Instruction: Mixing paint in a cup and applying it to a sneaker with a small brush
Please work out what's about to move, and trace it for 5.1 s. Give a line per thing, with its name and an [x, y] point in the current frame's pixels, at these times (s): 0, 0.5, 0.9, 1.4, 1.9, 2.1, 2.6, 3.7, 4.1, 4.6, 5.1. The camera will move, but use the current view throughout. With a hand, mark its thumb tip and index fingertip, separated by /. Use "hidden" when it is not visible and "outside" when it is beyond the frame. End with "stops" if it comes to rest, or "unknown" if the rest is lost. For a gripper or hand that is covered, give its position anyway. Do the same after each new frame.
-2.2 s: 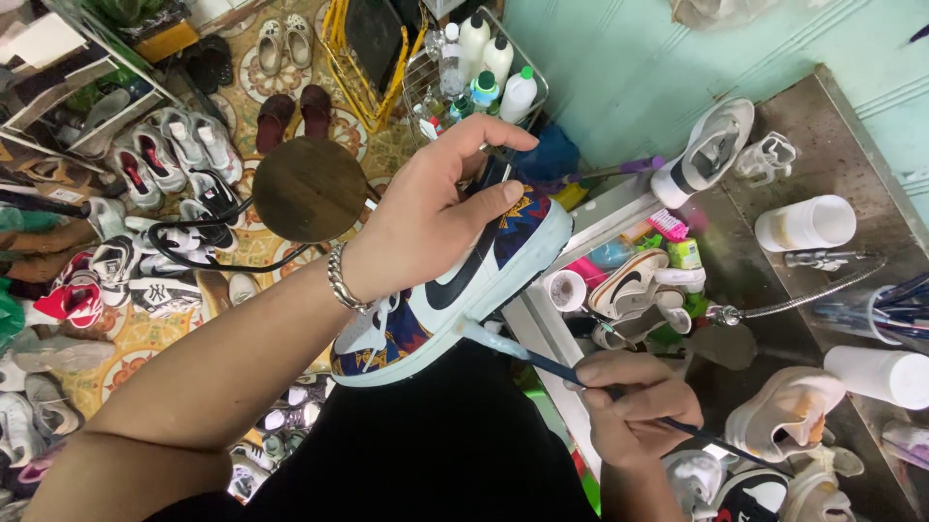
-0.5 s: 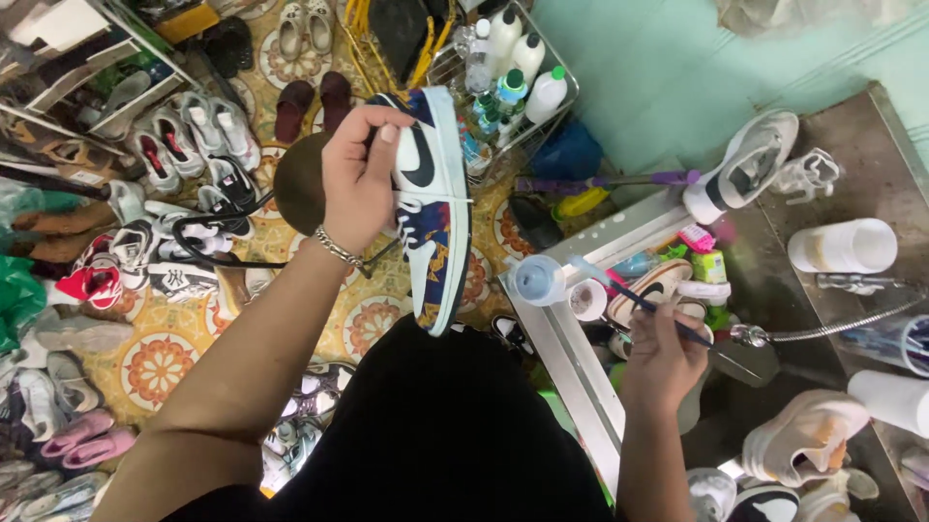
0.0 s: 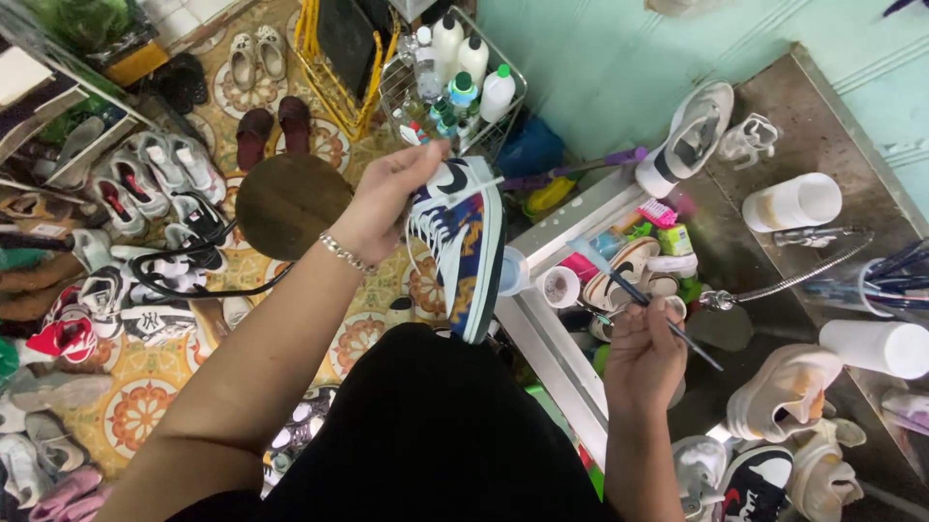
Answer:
navy and white patterned low-top sneaker: [462, 239] [453, 251] [473, 280] [484, 286] [488, 286] [483, 279] [477, 276] [477, 287] [474, 290] [435, 244] [397, 240]
thin blue-handled paintbrush: [656, 312] [635, 313] [625, 320] [636, 353] [657, 343] [646, 374] [650, 376] [644, 357] [655, 325] [633, 288] [555, 288]
left hand: [440, 154]/[443, 145] [433, 177]/[439, 135] [465, 179]/[480, 138] [497, 183]/[507, 157] [502, 180]/[512, 153] [489, 176]/[503, 148] [479, 168]/[492, 139] [498, 184]/[514, 158] [507, 188]/[523, 166] [437, 148]/[444, 130] [357, 167]/[370, 159]
right hand: [661, 307]/[660, 318] [653, 315]/[653, 322] [643, 316]/[658, 318] [636, 354]/[662, 358] [653, 349]/[679, 356] [648, 374]/[675, 379] [643, 382]/[673, 389] [643, 355]/[668, 361] [643, 323]/[669, 330] [605, 274]/[608, 280] [534, 281]/[537, 283]

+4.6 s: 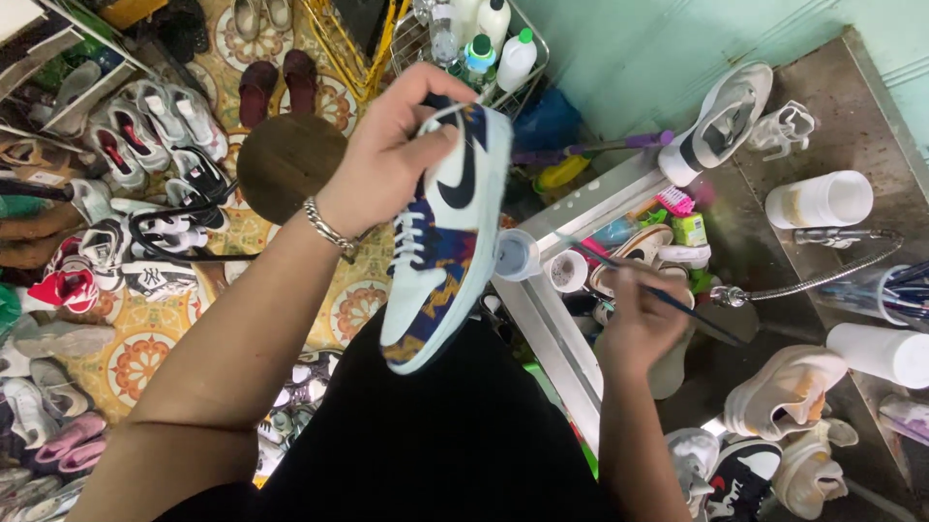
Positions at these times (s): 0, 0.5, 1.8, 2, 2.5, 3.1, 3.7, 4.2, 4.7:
navy and white patterned low-top sneaker: [447, 235] [403, 218] [464, 258] [459, 250] [444, 237] [393, 231] [431, 272] [441, 284] [437, 281]
thin blue-handled paintbrush: [650, 289] [566, 279] [621, 346] [634, 347] [634, 291] [575, 273] [642, 309] [660, 324] [656, 336]
left hand: [456, 130]/[465, 111] [366, 140]/[381, 132] [433, 170]/[455, 162] [429, 174]/[447, 165] [409, 168]/[413, 162] [342, 210]/[332, 194] [379, 223]/[373, 219] [396, 233]/[389, 228] [386, 229]/[379, 226]
right hand: [622, 272]/[624, 279] [544, 270]/[547, 272] [630, 344]/[656, 355] [633, 352]/[661, 361] [623, 286]/[639, 303] [558, 262]/[566, 266] [651, 308]/[674, 317] [669, 325]/[692, 339] [661, 332]/[687, 347]

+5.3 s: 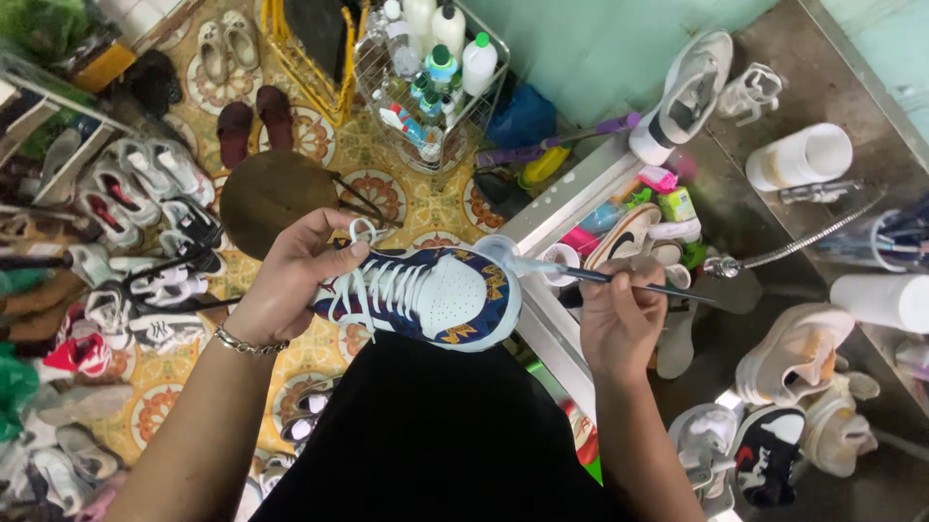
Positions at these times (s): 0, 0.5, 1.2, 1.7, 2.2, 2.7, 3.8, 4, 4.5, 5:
navy and white patterned low-top sneaker: [414, 294] [585, 158] [620, 213] [619, 212] [606, 219] stops
thin blue-handled paintbrush: [614, 281] [731, 412] outside outside outside hidden outside [805, 304] [612, 267] [555, 272]
black and white high-top sneaker with red swoosh: hidden outside outside outside outside outside [671, 317] [537, 251] [376, 255] [369, 258]
left hand: [363, 234]/[358, 223] [523, 147]/[513, 116] [558, 170]/[564, 149] [551, 150]/[538, 120] [524, 92]/[512, 81] [580, 246]/[585, 225] [667, 363]/[648, 290] [566, 271]/[534, 240] [365, 225]/[361, 243] [354, 236]/[355, 253]
right hand: [628, 273]/[639, 282] [734, 404]/[737, 417] outside outside outside outside [853, 325]/[889, 289] [888, 311]/[842, 279] [588, 264]/[594, 260] [526, 273]/[528, 270]

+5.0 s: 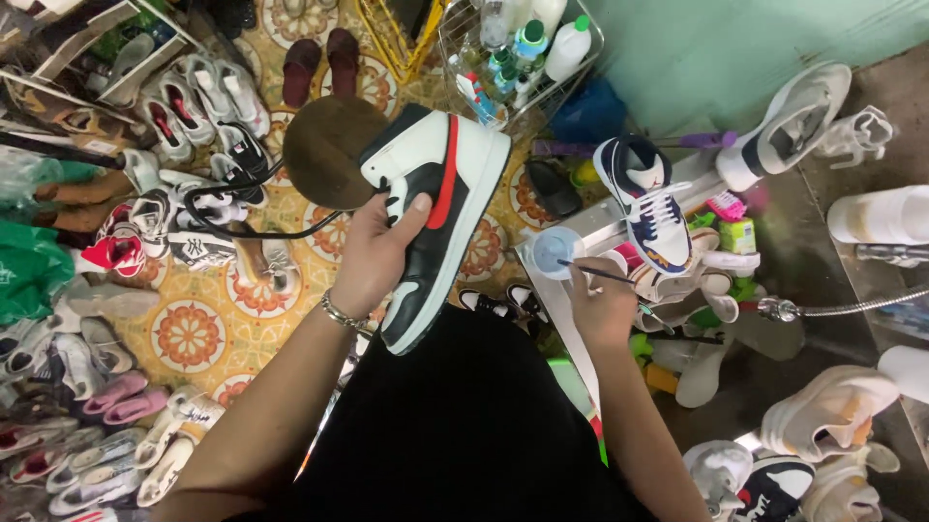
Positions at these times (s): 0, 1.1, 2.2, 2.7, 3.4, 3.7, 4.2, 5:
thin blue-handled paintbrush: [602, 273] [692, 416] [686, 472] [698, 467] [700, 462] [704, 449] [719, 421] [724, 354]
black and white high-top sneaker with red swoosh: [433, 218] [626, 239] [622, 225] [614, 222] [606, 221] [603, 234] [602, 246] [536, 230]
left hand: [426, 193]/[420, 210] [650, 212]/[631, 222] [652, 190]/[622, 204] [640, 188]/[620, 198] [629, 191]/[602, 207] [632, 205]/[603, 222] [628, 221]/[619, 230] [556, 206]/[543, 220]
right hand: [572, 267]/[576, 264] [705, 413]/[718, 424] [681, 450]/[690, 467] [690, 442]/[698, 468] [681, 436]/[694, 461] [695, 422]/[709, 443] [715, 401]/[726, 423] [711, 318]/[714, 345]

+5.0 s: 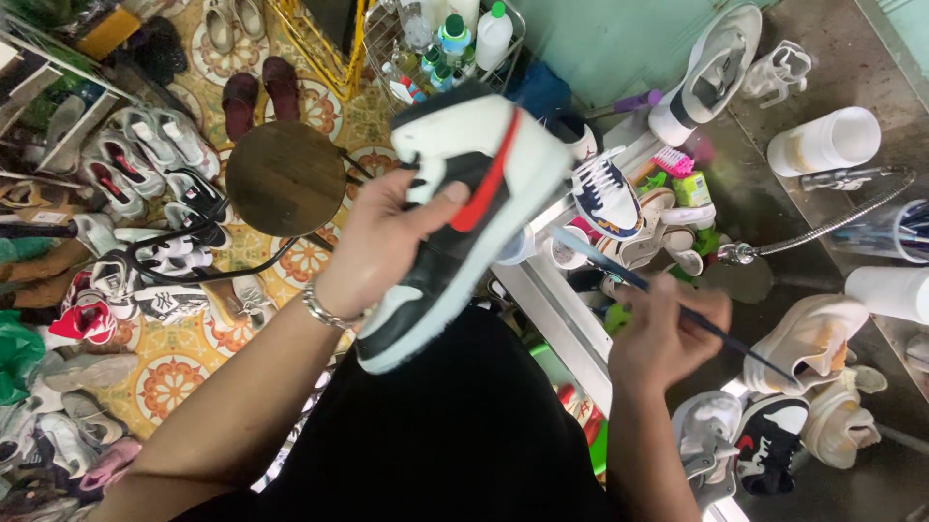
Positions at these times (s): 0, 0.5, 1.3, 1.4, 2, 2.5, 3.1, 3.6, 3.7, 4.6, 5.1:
thin blue-handled paintbrush: [675, 307] [555, 249] [681, 321] [669, 349] [690, 362] [717, 350] [703, 341] [720, 333] [691, 351] [679, 326] [602, 271]
black and white high-top sneaker with red swoosh: [462, 220] [403, 230] [498, 247] [504, 251] [522, 261] [513, 271] [513, 268] [505, 267] [502, 267] [476, 259] [379, 154]
left hand: [473, 193]/[465, 210] [400, 185]/[395, 203] [519, 207]/[510, 224] [526, 208]/[517, 224] [556, 227]/[536, 249] [551, 230]/[531, 253] [538, 233]/[527, 257] [531, 226]/[524, 247] [527, 224]/[521, 244] [497, 219]/[488, 237] [366, 201]/[335, 199]
right hand: [656, 275]/[664, 300] [524, 243]/[533, 247] [665, 310]/[684, 329] [649, 332]/[674, 349] [666, 337]/[690, 367] [705, 334]/[724, 364] [701, 317]/[710, 347] [713, 312]/[726, 346] [687, 311]/[705, 350] [666, 302]/[675, 332] [556, 248]/[563, 253]

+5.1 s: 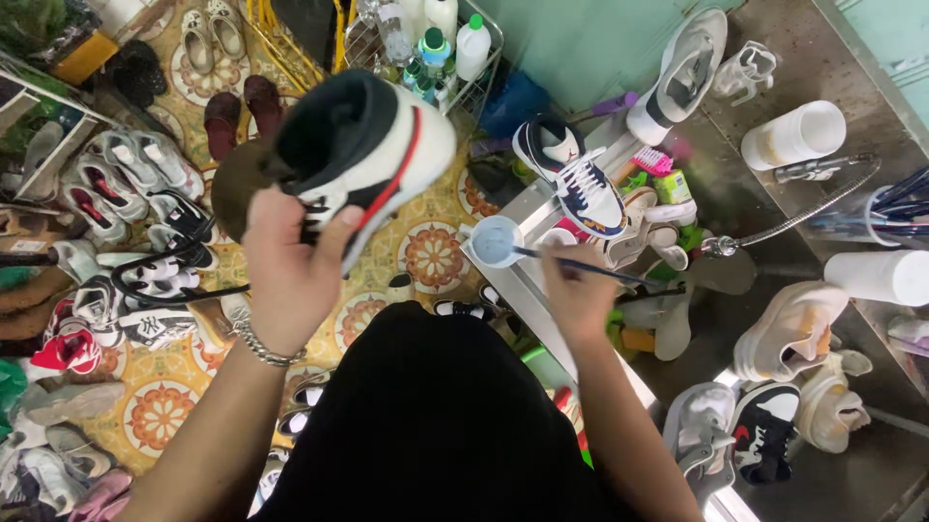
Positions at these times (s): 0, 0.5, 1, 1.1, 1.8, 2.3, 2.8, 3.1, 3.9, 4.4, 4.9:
thin blue-handled paintbrush: [588, 268] [575, 245] [649, 286] [662, 287] [712, 329] [711, 344] [692, 337] [695, 325] [667, 270] [625, 304] [626, 265]
black and white high-top sneaker with red swoosh: [363, 162] [320, 207] [431, 236] [446, 240] [493, 253] [480, 256] [479, 258] [472, 256] [469, 256] [471, 223] [377, 208]
left hand: [352, 209]/[321, 209] [294, 205]/[291, 179] [397, 236]/[406, 196] [411, 240]/[423, 198] [449, 254]/[464, 211] [441, 254]/[457, 220] [435, 267]/[452, 229] [427, 265]/[444, 226] [432, 288]/[424, 285] [452, 303]/[438, 234] [340, 200]/[353, 226]
right hand: [541, 248]/[549, 253] [548, 237]/[556, 245] [656, 281]/[667, 292] [668, 285]/[678, 296] [710, 321]/[726, 339] [706, 333]/[723, 349] [707, 328]/[724, 338] [701, 321]/[714, 333] [648, 252]/[604, 206] [605, 257]/[591, 190] [641, 241]/[586, 203]

